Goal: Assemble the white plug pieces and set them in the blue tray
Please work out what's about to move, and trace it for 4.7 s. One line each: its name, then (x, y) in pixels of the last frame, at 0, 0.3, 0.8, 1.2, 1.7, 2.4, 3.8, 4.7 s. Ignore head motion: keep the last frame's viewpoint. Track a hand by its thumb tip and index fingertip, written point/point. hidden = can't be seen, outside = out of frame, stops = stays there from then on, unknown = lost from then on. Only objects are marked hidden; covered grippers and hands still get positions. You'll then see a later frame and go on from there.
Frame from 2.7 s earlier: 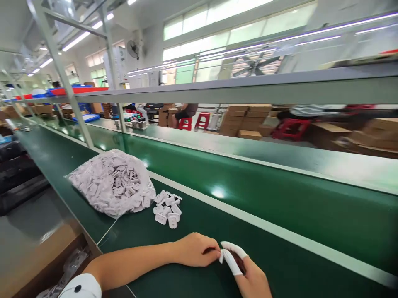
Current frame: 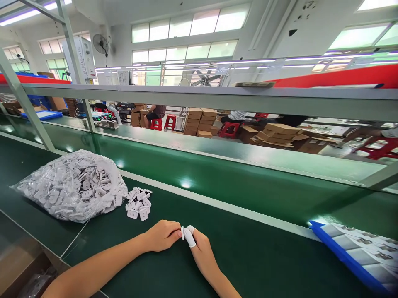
left hand: (182, 231)/(177, 238) (182, 231)/(178, 238) (180, 232)/(180, 236) (180, 233)/(181, 232) (178, 232)/(181, 229) (178, 231)/(177, 234) (179, 236)/(178, 239) (179, 238)/(176, 238)
right hand: (185, 228)/(190, 243) (186, 227)/(189, 242) (186, 228)/(185, 237) (187, 227)/(182, 231) (186, 228)/(181, 230) (186, 229)/(183, 234) (187, 231)/(189, 244) (186, 231)/(190, 246)

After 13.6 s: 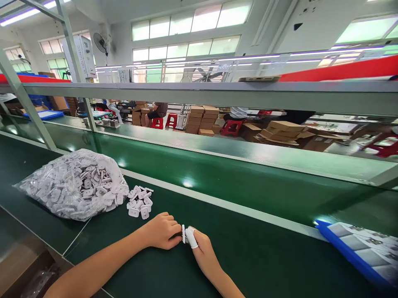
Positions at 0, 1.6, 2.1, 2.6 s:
left hand: (180, 237)/(175, 234) (156, 198)/(155, 196) unknown

